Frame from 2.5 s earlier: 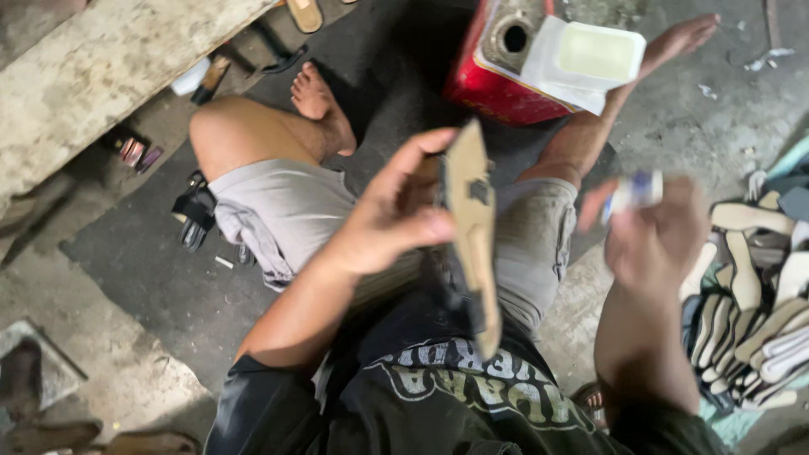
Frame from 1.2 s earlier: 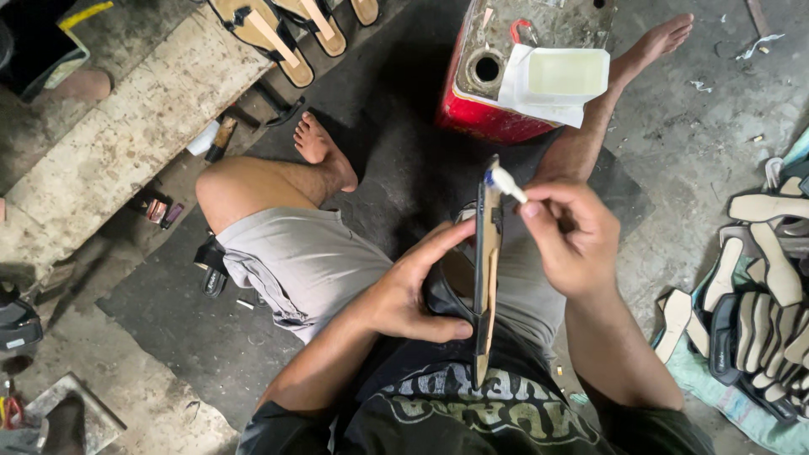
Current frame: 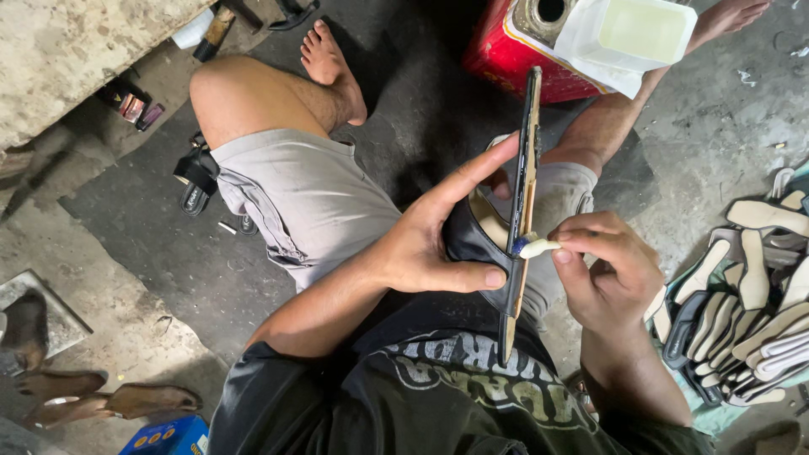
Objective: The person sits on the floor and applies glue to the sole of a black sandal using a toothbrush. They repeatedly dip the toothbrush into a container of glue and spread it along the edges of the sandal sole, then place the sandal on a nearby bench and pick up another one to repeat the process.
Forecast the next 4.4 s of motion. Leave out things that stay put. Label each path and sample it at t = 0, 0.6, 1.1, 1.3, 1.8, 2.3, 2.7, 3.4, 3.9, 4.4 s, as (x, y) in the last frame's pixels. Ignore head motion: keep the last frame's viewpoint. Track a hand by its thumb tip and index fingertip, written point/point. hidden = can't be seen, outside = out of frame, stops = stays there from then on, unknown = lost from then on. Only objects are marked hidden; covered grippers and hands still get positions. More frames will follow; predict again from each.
black sandal with tan sole: (512, 217) (505, 208) (473, 173) (474, 168) (476, 168) (474, 171) (496, 175) (495, 161) (477, 160) (506, 162)
white and blue toothbrush: (554, 245) (554, 270) (555, 274) (556, 257) (560, 254) (557, 261) (584, 329) (659, 64) (659, 92) (531, 225)
left hand: (500, 280)/(503, 151) (494, 261)/(488, 131) (475, 224)/(433, 103) (482, 215)/(426, 102) (486, 215)/(431, 105) (485, 211)/(435, 100) (471, 169)/(442, 98) (509, 203)/(472, 117) (479, 184)/(456, 149) (493, 207)/(488, 209)
right hand: (553, 244)/(568, 234) (560, 268)/(565, 256) (559, 271)/(569, 259) (567, 256)/(577, 247) (571, 255)/(582, 247) (562, 259)/(573, 250) (543, 266)/(570, 264) (666, 79)/(673, 63) (672, 98)/(674, 86) (540, 239)/(539, 223)

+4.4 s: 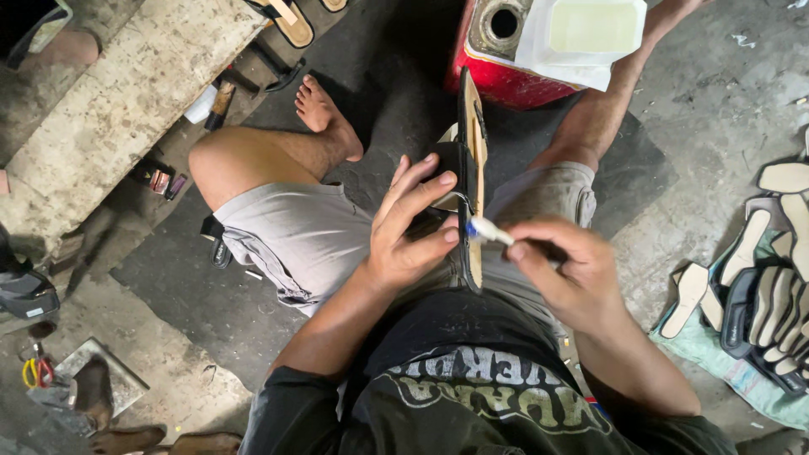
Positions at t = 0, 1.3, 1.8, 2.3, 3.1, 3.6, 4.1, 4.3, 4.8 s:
black sandal with tan sole: (465, 183) (500, 239) (485, 258) (485, 268) (464, 271) (466, 251) (475, 257) (448, 217) (456, 235)
white and blue toothbrush: (506, 238) (554, 205) (550, 188) (572, 178) (542, 210) (534, 247) (542, 149) (511, 249) (616, 49)
left hand: (463, 226)/(452, 229) (483, 259)/(487, 195) (475, 260)/(491, 180) (475, 257)/(495, 177) (466, 248)/(479, 160) (455, 225)/(454, 143) (454, 222)/(465, 155) (410, 171)/(410, 125) (431, 202)/(430, 159)
right hand: (516, 250)/(512, 235) (556, 215)/(562, 203) (552, 197)/(563, 184) (573, 186)/(582, 175) (545, 204)/(557, 200) (539, 233)/(547, 226) (555, 172)/(557, 163) (530, 242)/(527, 229) (629, 55)/(623, 43)

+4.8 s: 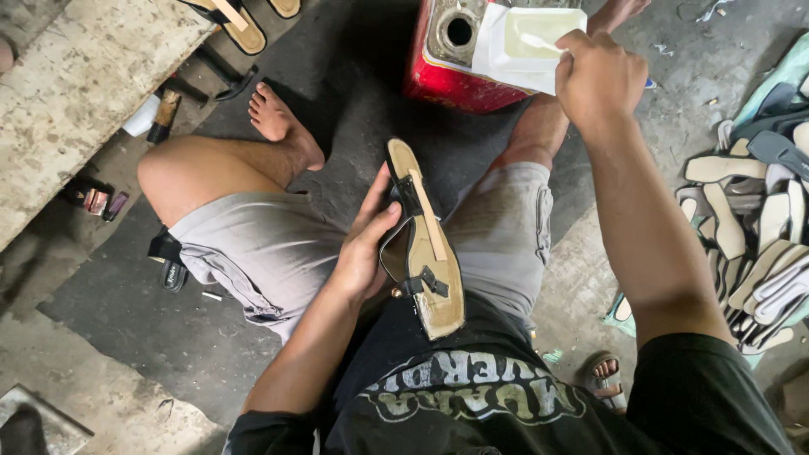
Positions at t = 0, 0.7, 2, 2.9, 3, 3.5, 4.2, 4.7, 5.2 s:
black sandal with tan sole: (425, 240) (414, 235) (413, 229) (402, 227) (403, 227) (440, 197) (481, 218) (458, 213) (5, 110)
white and blue toothbrush: (559, 51) (483, 239) (492, 258) (496, 307) (498, 309) (470, 261) (511, 104) (572, 103) (390, 172)
left hand: (396, 209)/(392, 166) (412, 219)/(380, 149) (418, 227)/(377, 157) (404, 213)/(360, 147) (404, 216)/(363, 149) (406, 232)/(348, 159) (449, 266)/(341, 199) (414, 248)/(312, 160) (190, 107)/(103, 120)
right hand: (571, 56)/(564, 45) (495, 246)/(489, 231) (496, 258)/(498, 247) (505, 298)/(503, 290) (509, 304)/(506, 294) (491, 197)/(451, 192) (483, 188)/(470, 159) (498, 175)/(514, 116) (355, 202)/(382, 179)

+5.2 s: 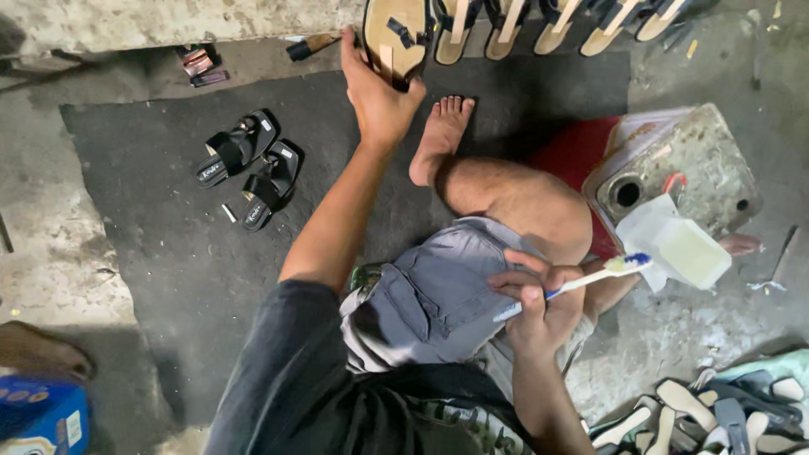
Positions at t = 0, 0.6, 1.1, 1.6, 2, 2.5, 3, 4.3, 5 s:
black sandal with tan sole: (394, 35) outside outside (491, 58) (644, 156) stops
white and blue toothbrush: (575, 284) (559, 266) (569, 275) (610, 306) (642, 344) (641, 394) (640, 433) (727, 282) (647, 370)
black sandal with tan sole: (269, 185) (269, 185) (269, 185) (282, 171) (293, 189) (525, 371) (560, 334) (579, 349) (615, 325)
left hand: (416, 73)/(343, 26) (404, 3)/(357, 6) (403, 17)/(342, 7) (307, 168)/(273, 171) (295, 187)/(273, 176) (495, 354)/(505, 317) (568, 323)/(580, 302) (582, 396)/(607, 333) (602, 390)/(631, 373)
right hand: (531, 286)/(550, 275) (515, 263)/(538, 262) (527, 268)/(547, 266) (565, 303)/(578, 291) (588, 332)/(607, 335) (540, 386)/(620, 384) (564, 409)/(630, 430) (731, 300)/(732, 289) (657, 392)/(661, 377)

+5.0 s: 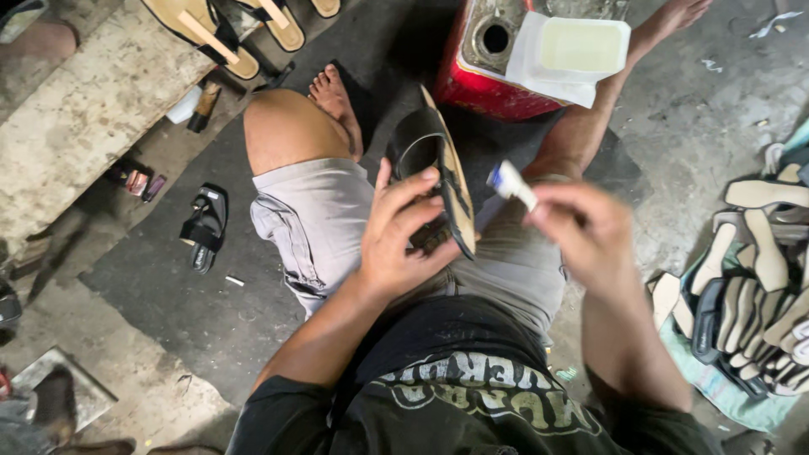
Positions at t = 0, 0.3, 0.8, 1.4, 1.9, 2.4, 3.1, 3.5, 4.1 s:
white and blue toothbrush: (525, 195) (502, 226) (506, 238) (519, 234) (532, 231) (523, 267) (567, 271) (602, 63) (559, 161)
black sandal with tan sole: (440, 174) (450, 171) (450, 182) (475, 223) (486, 255) (464, 246) (446, 259) (495, 271) (465, 258)
left hand: (467, 236)/(436, 203) (473, 241)/(458, 225) (478, 250)/(462, 238) (488, 279)/(467, 226) (496, 302)/(480, 220) (490, 303)/(466, 205) (459, 275)/(462, 175) (463, 324)/(482, 192) (423, 304)/(443, 171)
right hand: (546, 208)/(540, 192) (513, 238)/(511, 223) (513, 248)/(518, 235) (524, 240)/(530, 229) (542, 233)/(547, 225) (526, 263)/(535, 252) (572, 259)/(576, 245) (611, 73)/(609, 61) (575, 180)/(570, 160)

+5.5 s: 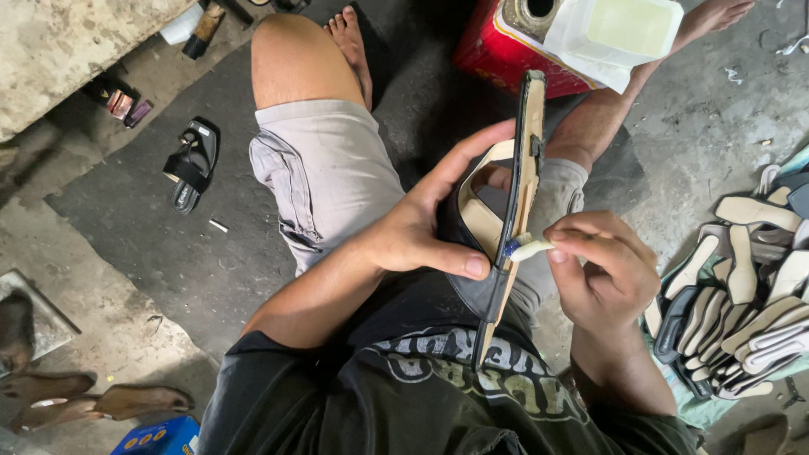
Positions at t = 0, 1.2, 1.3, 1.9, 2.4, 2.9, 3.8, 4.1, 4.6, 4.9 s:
white and blue toothbrush: (541, 246) (593, 101) (636, 60) (642, 97) (535, 215) (544, 229) (558, 249) (555, 250) (553, 259) (569, 297)
black sandal with tan sole: (508, 221) (476, 229) (478, 223) (465, 191) (494, 199) (493, 207) (466, 171) (470, 174) (472, 177) (470, 171)
left hand: (485, 274)/(507, 130) (435, 229)/(490, 159) (441, 218)/(481, 153) (451, 201)/(450, 123) (482, 229)/(476, 125) (484, 244)/(480, 132) (476, 207)/(431, 110) (476, 207)/(438, 111) (473, 206)/(441, 114) (462, 185)/(431, 103)
right hand: (545, 239)/(557, 233) (610, 123)/(609, 114) (650, 77)/(648, 61) (652, 108)/(650, 93) (549, 226)/(552, 212) (562, 236)/(564, 220) (577, 251)/(578, 243) (571, 251)/(577, 241) (567, 257)/(577, 250) (580, 294)/(591, 276)

